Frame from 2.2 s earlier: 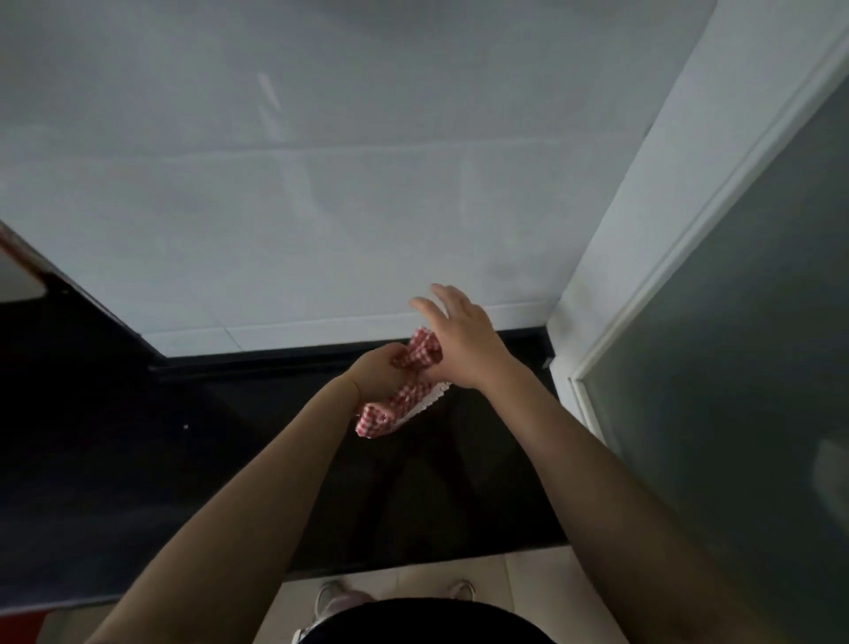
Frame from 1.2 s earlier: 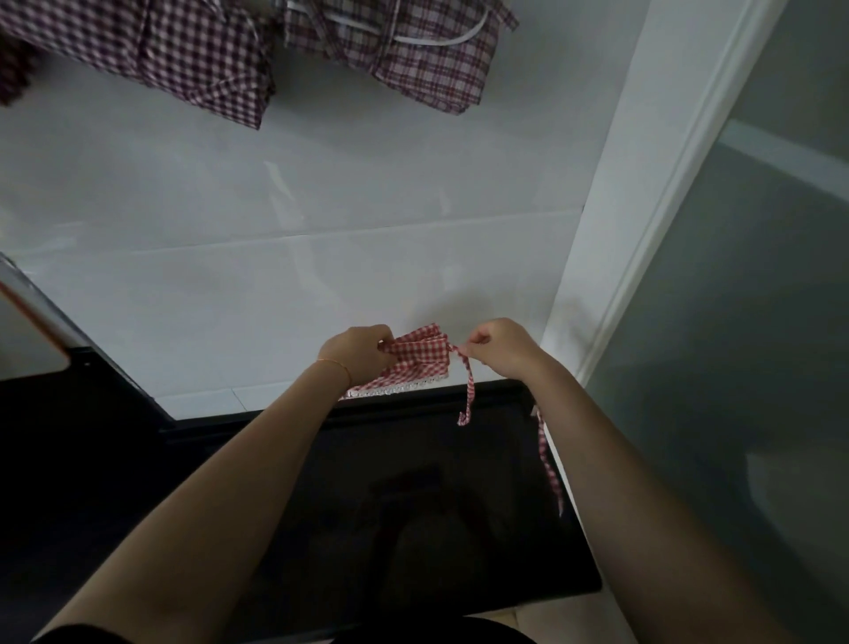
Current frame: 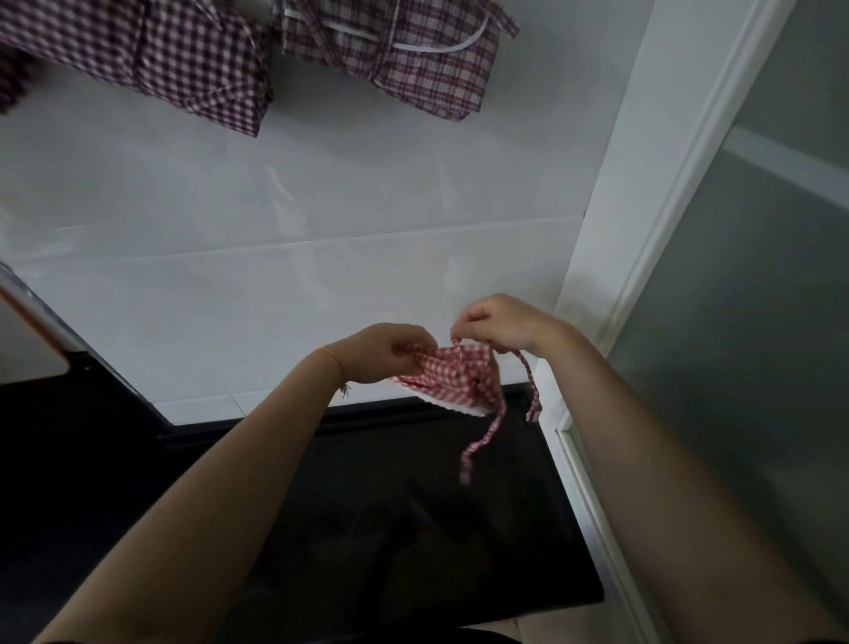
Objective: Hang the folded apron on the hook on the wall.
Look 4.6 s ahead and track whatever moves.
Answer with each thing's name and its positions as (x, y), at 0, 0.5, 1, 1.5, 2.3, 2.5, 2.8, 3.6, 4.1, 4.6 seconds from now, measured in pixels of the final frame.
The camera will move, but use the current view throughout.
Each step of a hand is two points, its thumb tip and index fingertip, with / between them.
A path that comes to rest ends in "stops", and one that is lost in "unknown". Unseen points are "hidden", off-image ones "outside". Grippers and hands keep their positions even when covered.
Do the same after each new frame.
red gingham apron with lace trim: (444, 374) (441, 333) (435, 346) (434, 354) (407, 372) (420, 382) (427, 399) (414, 386) (404, 357) (422, 368)
left hand: (415, 367)/(434, 352) (423, 328)/(436, 312) (421, 331)/(432, 329) (424, 333)/(435, 346) (411, 353)/(397, 362) (425, 368)/(409, 379) (445, 380)/(419, 391) (418, 383)/(410, 364) (413, 352)/(398, 352) (419, 336)/(420, 351)
right hand: (451, 330)/(454, 339) (464, 341)/(464, 351) (452, 346)/(446, 354) (426, 359)/(416, 348) (431, 362)/(437, 381) (431, 347)/(447, 365) (421, 347)/(429, 355) (467, 354)/(467, 359) (469, 340)/(471, 357) (439, 387)/(449, 415)

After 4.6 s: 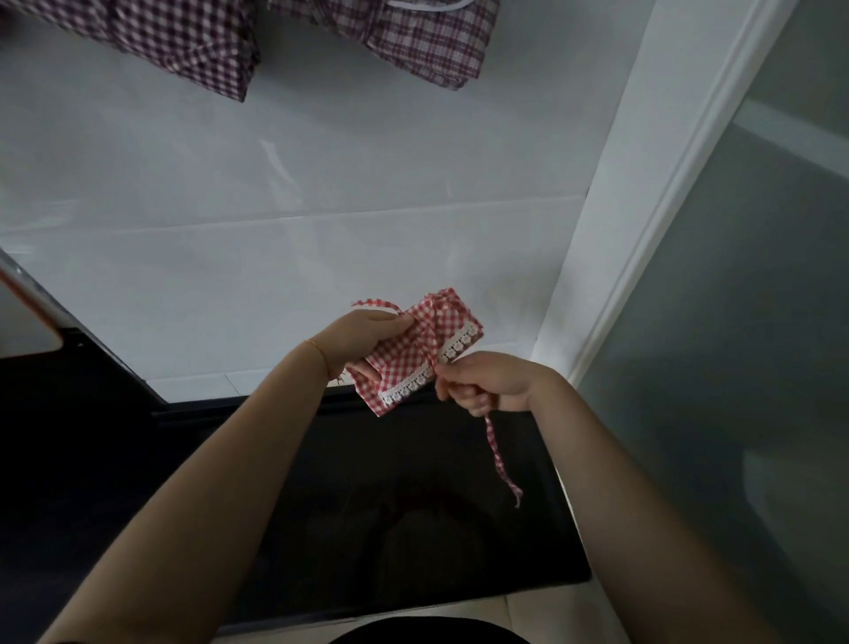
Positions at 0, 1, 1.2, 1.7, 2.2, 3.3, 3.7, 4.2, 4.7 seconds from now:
red gingham apron with lace trim: (415, 351) (421, 448) (421, 444) (424, 445) (430, 448) (435, 449) (432, 447) (434, 448) (440, 448)
left hand: (413, 318)/(414, 333) (420, 460)/(431, 439) (407, 467)/(418, 442) (416, 447)/(420, 442) (430, 434)/(436, 432) (434, 432)/(436, 437) (437, 443)/(439, 440) (441, 445)/(442, 441) (439, 438)/(445, 435)
right hand: (432, 370)/(442, 398) (433, 436)/(431, 447) (434, 443)/(428, 455) (436, 439)/(435, 451) (434, 439)/(434, 445) (437, 443)/(438, 445) (435, 441)/(438, 439) stops

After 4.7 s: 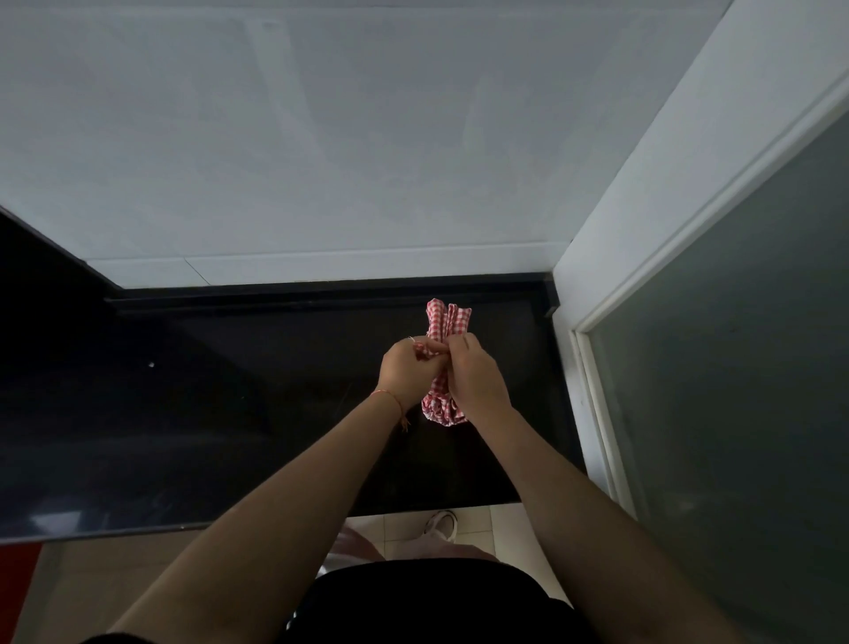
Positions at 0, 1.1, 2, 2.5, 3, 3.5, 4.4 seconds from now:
red gingham apron with lace trim: (446, 363) (439, 375) (446, 387) (446, 381) (448, 382) (441, 381) (437, 385)
left hand: (446, 353)/(452, 349) (412, 360)/(415, 360) (439, 379)/(431, 382) (421, 378)/(423, 378) (435, 366)/(426, 388) (447, 362)/(450, 362) (437, 355)/(441, 370)
right hand: (440, 356)/(445, 349) (472, 362)/(468, 365) (450, 367)/(452, 379) (458, 363)/(457, 373) (454, 361)/(457, 371) (452, 365)/(447, 373) (445, 355)/(438, 353)

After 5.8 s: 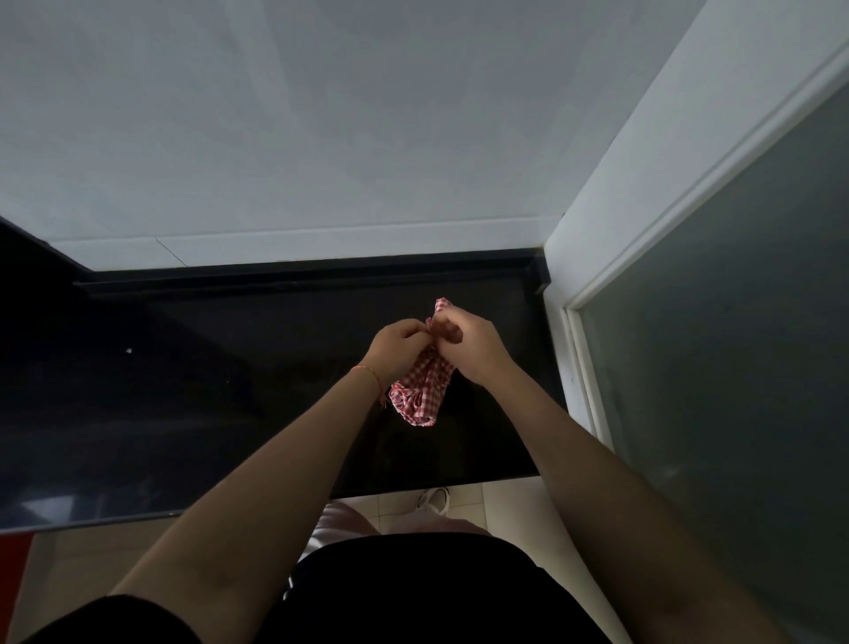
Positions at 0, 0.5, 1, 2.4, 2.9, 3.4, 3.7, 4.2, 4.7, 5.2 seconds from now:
red gingham apron with lace trim: (428, 365) (430, 367) (432, 364) (443, 361) (441, 359) (438, 362) (433, 363) (439, 368) (433, 372) (413, 208)
left hand: (428, 333)/(437, 340) (435, 337)/(438, 344) (434, 337)/(437, 333) (430, 334)/(433, 336) (441, 341)/(437, 343) (426, 352)/(417, 362) (414, 358)/(407, 366) (431, 353)/(427, 375) (414, 367)/(418, 382) (377, 177)/(376, 224)
right hand: (435, 332)/(431, 328) (435, 345)/(440, 342) (439, 350)/(441, 340) (445, 340)/(442, 338) (446, 342)/(440, 345) (449, 345)/(451, 349) (445, 343)/(444, 346) (442, 349)/(451, 351) (436, 354)/(441, 372) (441, 175)/(433, 181)

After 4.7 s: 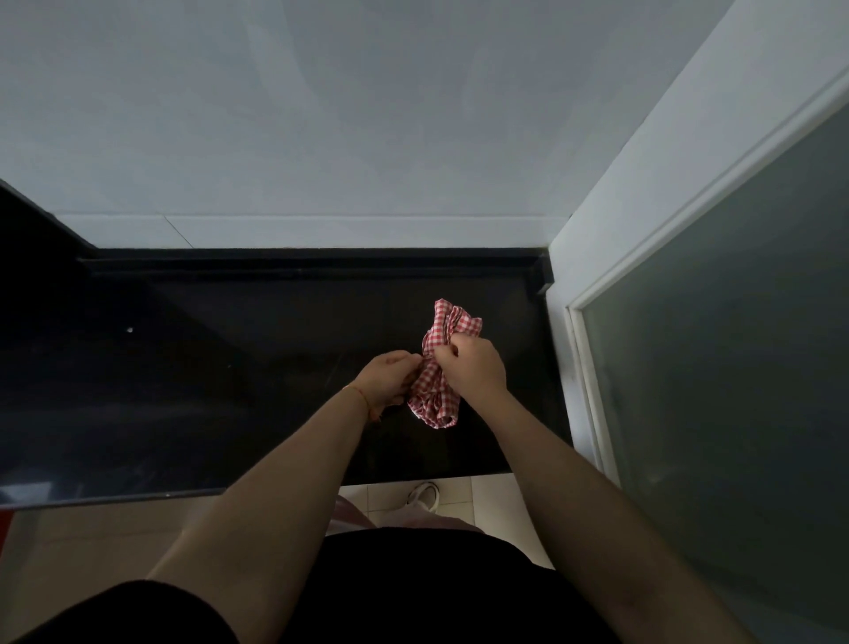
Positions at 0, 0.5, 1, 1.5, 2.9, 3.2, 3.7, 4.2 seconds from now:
red gingham apron with lace trim: (438, 364) (434, 195) outside hidden hidden hidden hidden hidden
left hand: (418, 358)/(422, 372) (402, 162)/(396, 210) outside unknown
right hand: (440, 345)/(445, 363) (465, 164)/(455, 170) outside unknown

